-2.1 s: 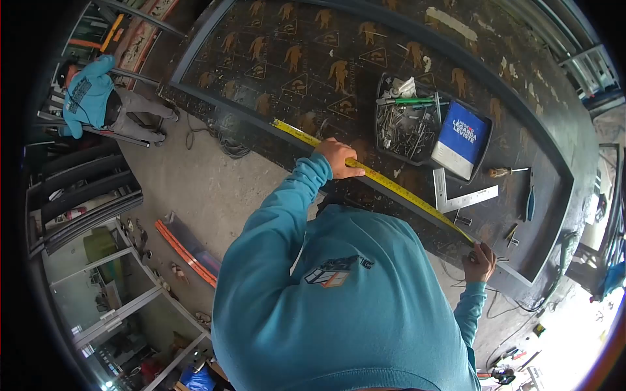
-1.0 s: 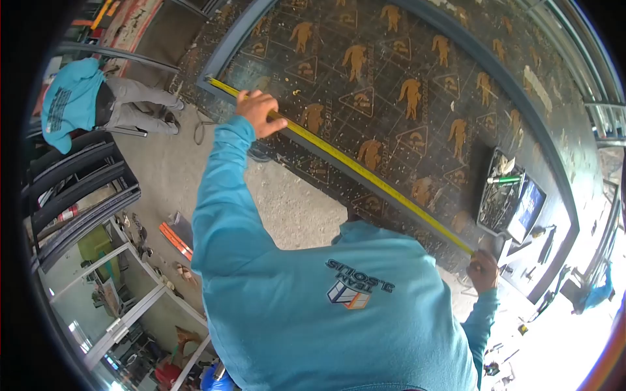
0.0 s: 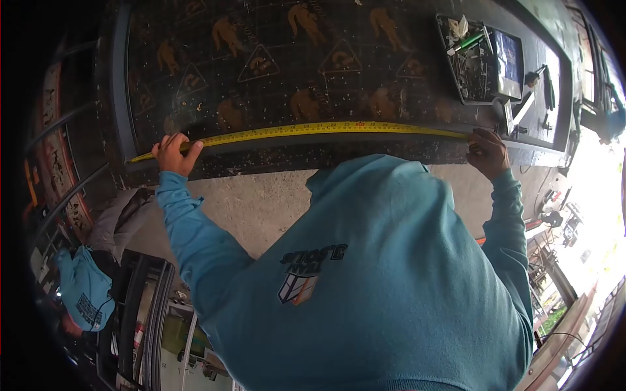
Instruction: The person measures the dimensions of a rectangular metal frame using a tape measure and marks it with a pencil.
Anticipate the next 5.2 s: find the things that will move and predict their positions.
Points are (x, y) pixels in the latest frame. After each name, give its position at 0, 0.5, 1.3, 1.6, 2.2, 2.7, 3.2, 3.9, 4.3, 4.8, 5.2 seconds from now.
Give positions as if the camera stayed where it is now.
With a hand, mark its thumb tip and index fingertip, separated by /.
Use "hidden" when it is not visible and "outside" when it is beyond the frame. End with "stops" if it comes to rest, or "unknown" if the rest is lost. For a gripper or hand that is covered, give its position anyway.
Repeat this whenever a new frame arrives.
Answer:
yellow tape measure: (318, 128) (319, 128) (374, 138) (438, 132) (478, 135) (476, 135) (504, 140) (507, 140) (508, 139) (508, 139) (515, 142)
left hand: (200, 144)/(187, 144) (200, 144)/(186, 144) (275, 140)/(255, 134) (423, 132)/(403, 124) (464, 134)/(445, 127) (464, 136)/(446, 129) (462, 132)/(447, 127) (460, 131)/(445, 128) (458, 130)/(445, 127) (460, 131)/(446, 128) (503, 136)/(497, 129)

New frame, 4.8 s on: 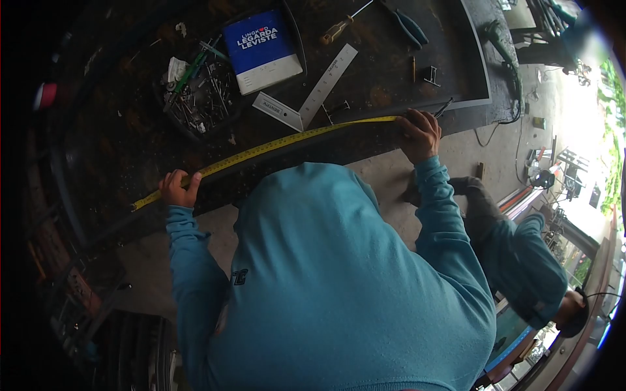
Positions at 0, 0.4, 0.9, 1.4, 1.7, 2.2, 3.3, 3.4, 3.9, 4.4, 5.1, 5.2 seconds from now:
yellow tape measure: (279, 143) (278, 143) (390, 148) (388, 97) (301, 133) (301, 150) (351, 120) (352, 121) (355, 125) (360, 118) (349, 121) (349, 120)
left hand: (199, 174)/(187, 178) (236, 152)/(222, 151) (284, 138)/(278, 128) (297, 154)/(292, 139) (262, 131)/(300, 110) (298, 180)/(301, 127) (235, 172)/(213, 171) (234, 166)/(210, 175) (230, 163)/(203, 177) (231, 160)/(209, 178) (231, 162)/(211, 174) (233, 163)/(211, 173)
right hand: (399, 131)/(399, 119) (390, 148)/(388, 115) (381, 157)/(395, 126) (377, 106)/(394, 74) (306, 116)/(306, 99) (313, 152)/(321, 135) (486, 97)/(487, 99) (485, 98)/(486, 97) (482, 105)/(487, 99) (484, 95)/(491, 91) (375, 115)/(383, 103) (377, 113)/(385, 103)

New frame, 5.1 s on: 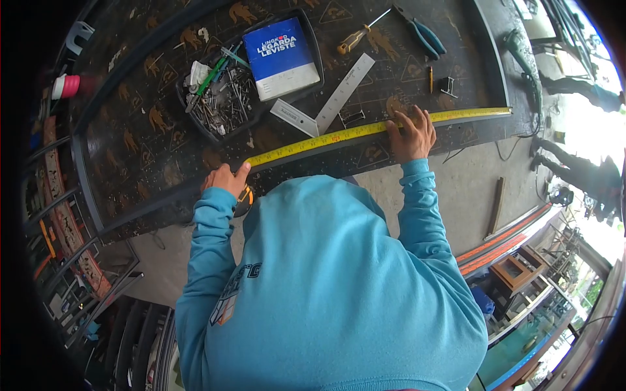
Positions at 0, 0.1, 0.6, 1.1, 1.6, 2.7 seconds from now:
yellow tape measure: (362, 131) (361, 130) (347, 147) (384, 143) (383, 138) (364, 143)
left hand: (247, 164)/(227, 174) (248, 165)/(228, 174) (243, 179)/(225, 184) (247, 179)/(225, 184) (250, 179)/(229, 187) (252, 177)/(233, 191)
right hand: (388, 125)/(397, 113) (390, 124)/(399, 114) (392, 137)/(406, 123) (429, 133)/(433, 133) (430, 127)/(442, 131) (409, 127)/(429, 129)

